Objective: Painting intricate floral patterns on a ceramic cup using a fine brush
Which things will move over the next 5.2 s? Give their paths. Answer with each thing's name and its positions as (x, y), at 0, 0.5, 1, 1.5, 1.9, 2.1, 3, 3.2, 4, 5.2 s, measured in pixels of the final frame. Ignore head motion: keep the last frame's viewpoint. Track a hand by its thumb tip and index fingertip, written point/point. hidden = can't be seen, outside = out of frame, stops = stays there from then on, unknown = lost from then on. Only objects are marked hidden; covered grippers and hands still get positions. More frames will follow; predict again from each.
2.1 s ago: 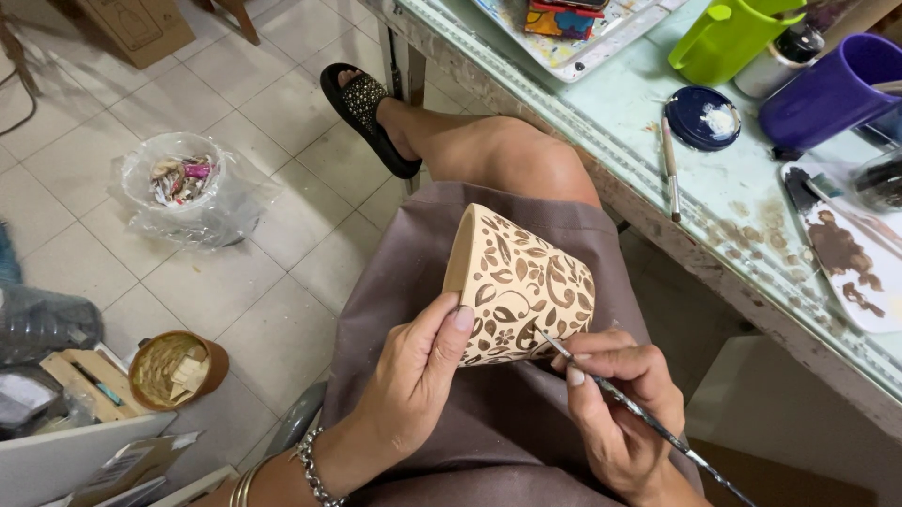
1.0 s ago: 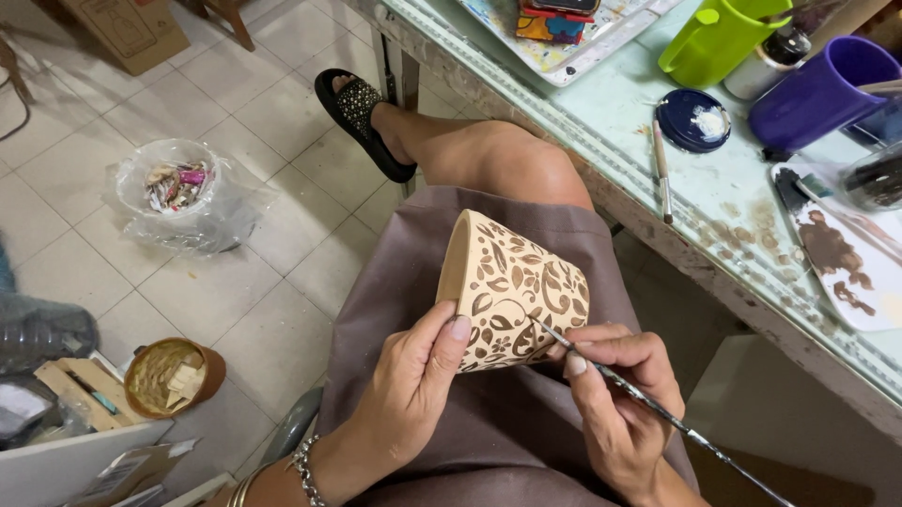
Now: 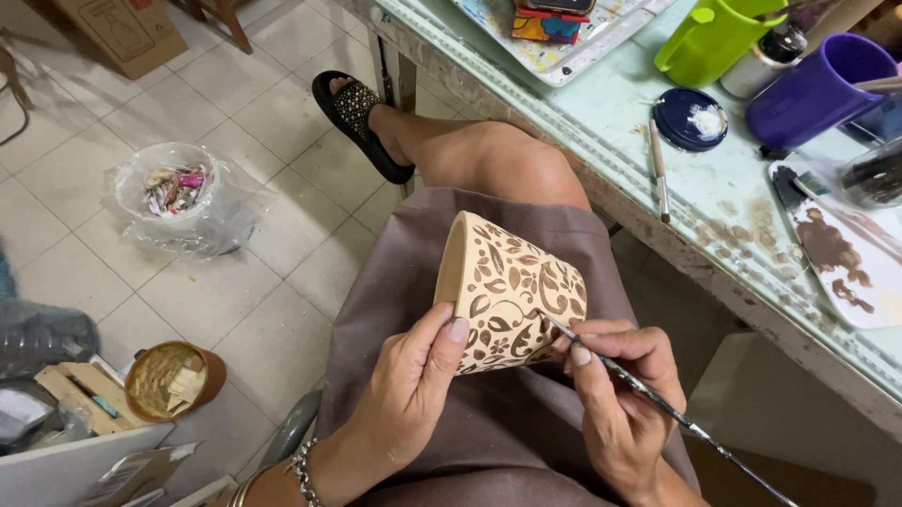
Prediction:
beige ceramic cup with brown floral pattern: (510, 293) (511, 294) (512, 294) (512, 293) (506, 303) (481, 310) (428, 323) (471, 307) (491, 304) (505, 293)
fine black paintbrush: (657, 404) (657, 410) (659, 409) (660, 407) (740, 421) (826, 436) outside outside hidden (629, 414)
left hand: (460, 328)/(457, 357) (461, 329)/(459, 356) (460, 327)/(465, 350) (462, 328)/(466, 349) (441, 317)/(471, 325) (403, 329)/(429, 306) (339, 314)/(354, 300) (390, 318)/(409, 281) (421, 332)/(445, 288) (451, 327)/(468, 303)
right hand: (585, 351)/(591, 350) (583, 360)/(590, 358) (584, 359)/(591, 358) (585, 355)/(592, 356) (690, 374)/(701, 373) (770, 386)/(786, 379) outside (886, 316)/(897, 317) unknown

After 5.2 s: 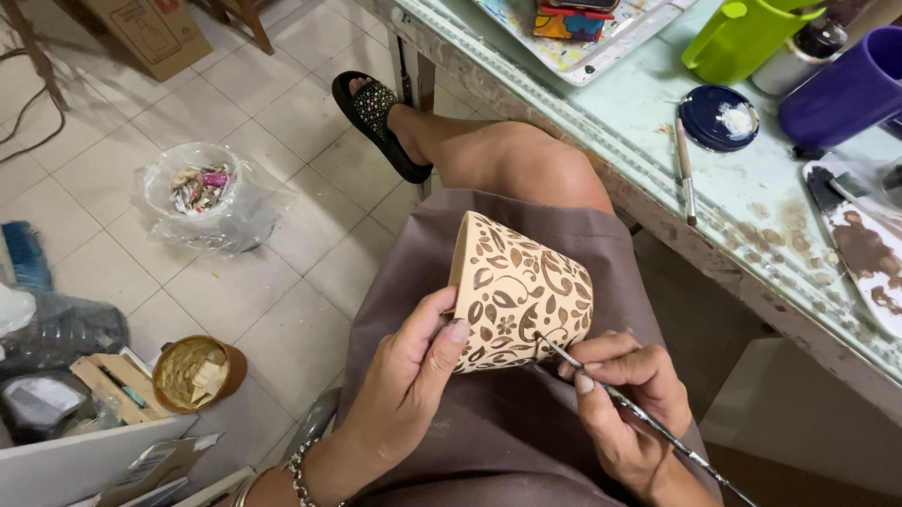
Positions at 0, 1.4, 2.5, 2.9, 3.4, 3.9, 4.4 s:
beige ceramic cup with brown floral pattern: (519, 293) (520, 294) (521, 296) (522, 296) (521, 296) (521, 297) (531, 309)
fine black paintbrush: (645, 420) (649, 425) (652, 425) (655, 425) (653, 424) (654, 424) (678, 447)
left hand: (463, 327)/(481, 302) (463, 326)/(481, 302) (465, 328)/(483, 301) (465, 327)/(481, 302) (467, 328)/(480, 303) (467, 326)/(483, 302) (489, 316)/(502, 286)
right hand: (585, 380)/(597, 380) (580, 381)/(592, 382) (585, 381)/(598, 378) (588, 377)/(599, 378) (592, 381)/(602, 385) (592, 382)/(603, 383) (635, 415)/(648, 413)

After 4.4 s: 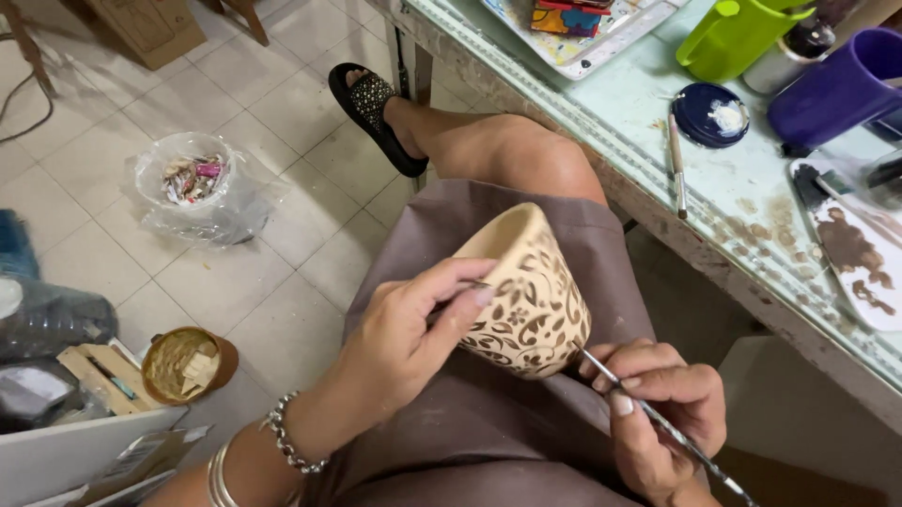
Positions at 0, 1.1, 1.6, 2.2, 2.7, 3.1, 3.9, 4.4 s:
beige ceramic cup with brown floral pattern: (524, 293) (647, 305) (682, 341) (671, 338) stops
fine black paintbrush: (665, 427) outside outside outside stops
left hand: (483, 299)/(497, 271) (642, 265)/(615, 242) (694, 300)/(661, 282) (681, 295)/(660, 277) (686, 298)/(656, 283) stops
right hand: (624, 397)/(637, 395) (744, 484)/(754, 476) (725, 441)/(753, 458) (717, 431)/(741, 449) (713, 433)/(736, 446) (715, 435)/(742, 449) (716, 440)/(742, 455) (720, 446)/(748, 457)

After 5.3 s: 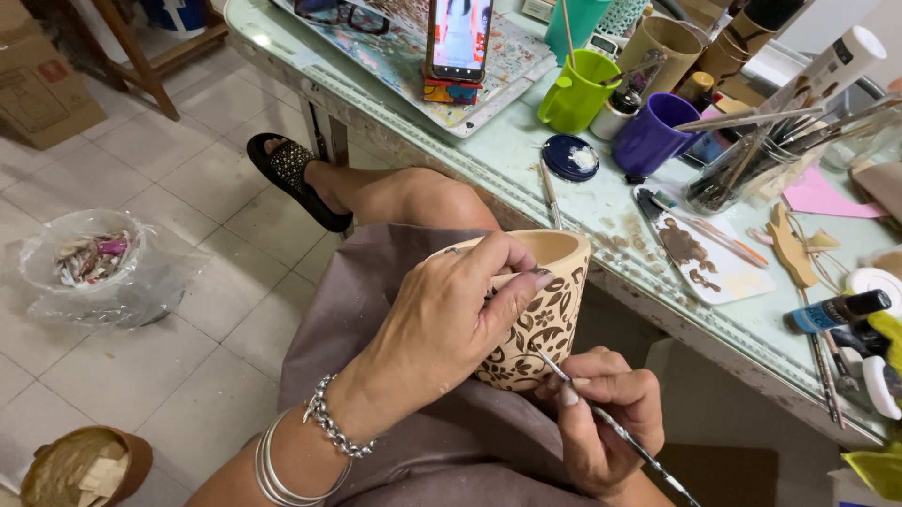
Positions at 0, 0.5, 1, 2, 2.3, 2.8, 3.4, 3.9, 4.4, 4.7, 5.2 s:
beige ceramic cup with brown floral pattern: (527, 308) (527, 307) (526, 306) (519, 287) (524, 288) (475, 236) (462, 234) (456, 239) (464, 245) (476, 266) (454, 306)
fine black paintbrush: (617, 428) (617, 428) (620, 429) (796, 377) (795, 334) (720, 267) (697, 252) (705, 266) (699, 253) (728, 263) (826, 317)
left hand: (537, 281)/(520, 272) (536, 279)/(520, 273) (536, 280)/(520, 273) (500, 241)/(493, 239) (474, 224)/(481, 236) (418, 200)/(435, 193) (409, 188)/(423, 185) (395, 187)/(408, 176) (403, 194)/(419, 203) (427, 230)/(438, 233) (411, 270)/(417, 265)
right hand: (567, 388)/(586, 397) (566, 390)/(585, 399) (569, 388)/(588, 401) (765, 315)/(768, 328) (742, 291)/(747, 290) (672, 242)/(669, 245) (649, 232)/(646, 235) (655, 250)/(651, 251) (652, 232)/(648, 236) (687, 238)/(685, 242) (762, 287)/(762, 289)

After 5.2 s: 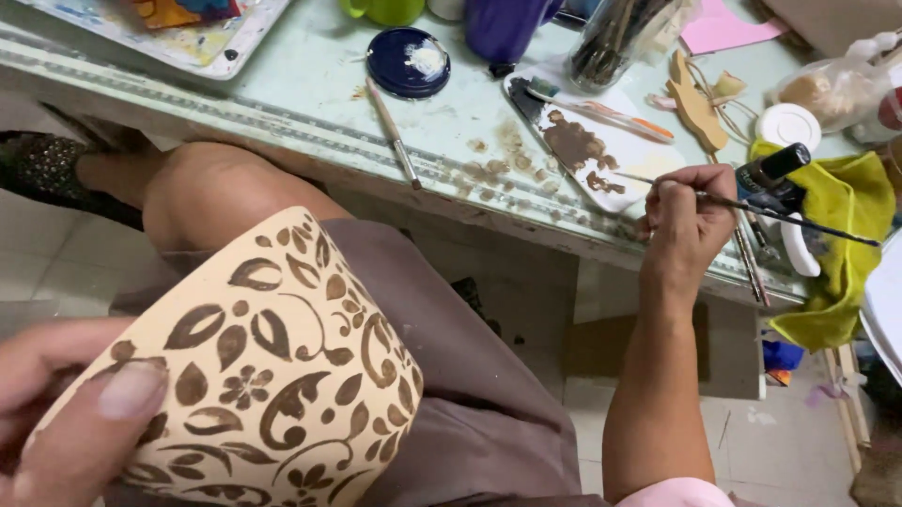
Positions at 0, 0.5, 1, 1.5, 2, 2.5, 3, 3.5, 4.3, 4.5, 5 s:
beige ceramic cup with brown floral pattern: (261, 377) (278, 388) (289, 406) (184, 464) (190, 498) (189, 502) outside (177, 506) (182, 506) (190, 502) outside
fine black paintbrush: (744, 207) (718, 205) (683, 190) (692, 336) outside outside outside outside outside outside outside
left hand: (146, 371)/(174, 343) (198, 364)/(223, 350) (254, 370)/(263, 362) (142, 441)/(173, 397) (136, 475)/(164, 419) (146, 500)/(176, 432) outside/(161, 444) (139, 497)/(164, 439) (150, 495)/(170, 441) (156, 487)/(172, 439) (146, 505)/(171, 445)
right hand: (668, 185)/(669, 187) (646, 189)/(648, 193) (675, 185)/(680, 173) (643, 298)/(633, 282) outside outside outside (422, 506)/(451, 504) outside (434, 504)/outside (438, 497)/(466, 502)

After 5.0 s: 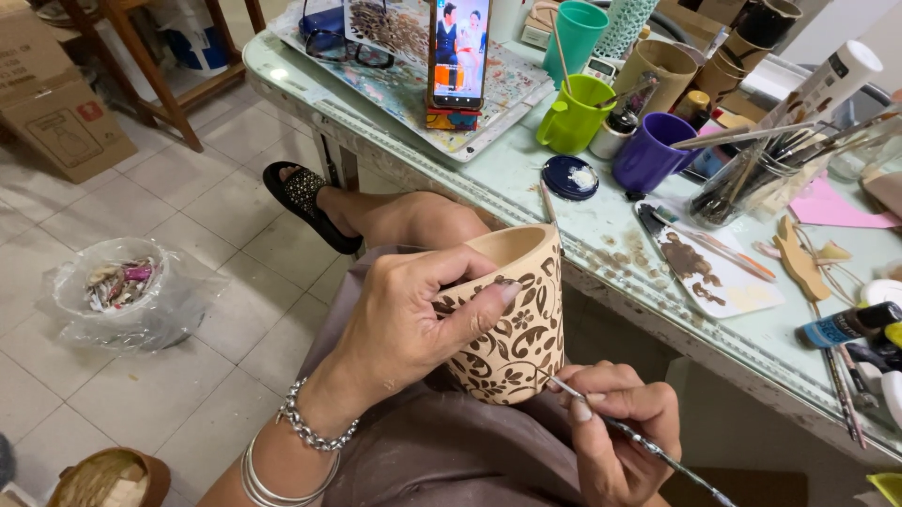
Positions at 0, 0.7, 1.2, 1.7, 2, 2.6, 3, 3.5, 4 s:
fine black paintbrush: (637, 439) (639, 439) (612, 440) (619, 437) (619, 440) (627, 439) (620, 441) (629, 438) (635, 437)
left hand: (509, 293)/(496, 289) (515, 292)/(500, 288) (527, 300)/(508, 296) stops
right hand: (583, 406)/(603, 412) (595, 413)/(613, 416) (569, 410)/(584, 410) (572, 404)/(584, 406) (569, 407)/(581, 406) (577, 400)/(586, 402) (571, 405)/(582, 407) (579, 399)/(589, 400) (584, 395)/(594, 402)

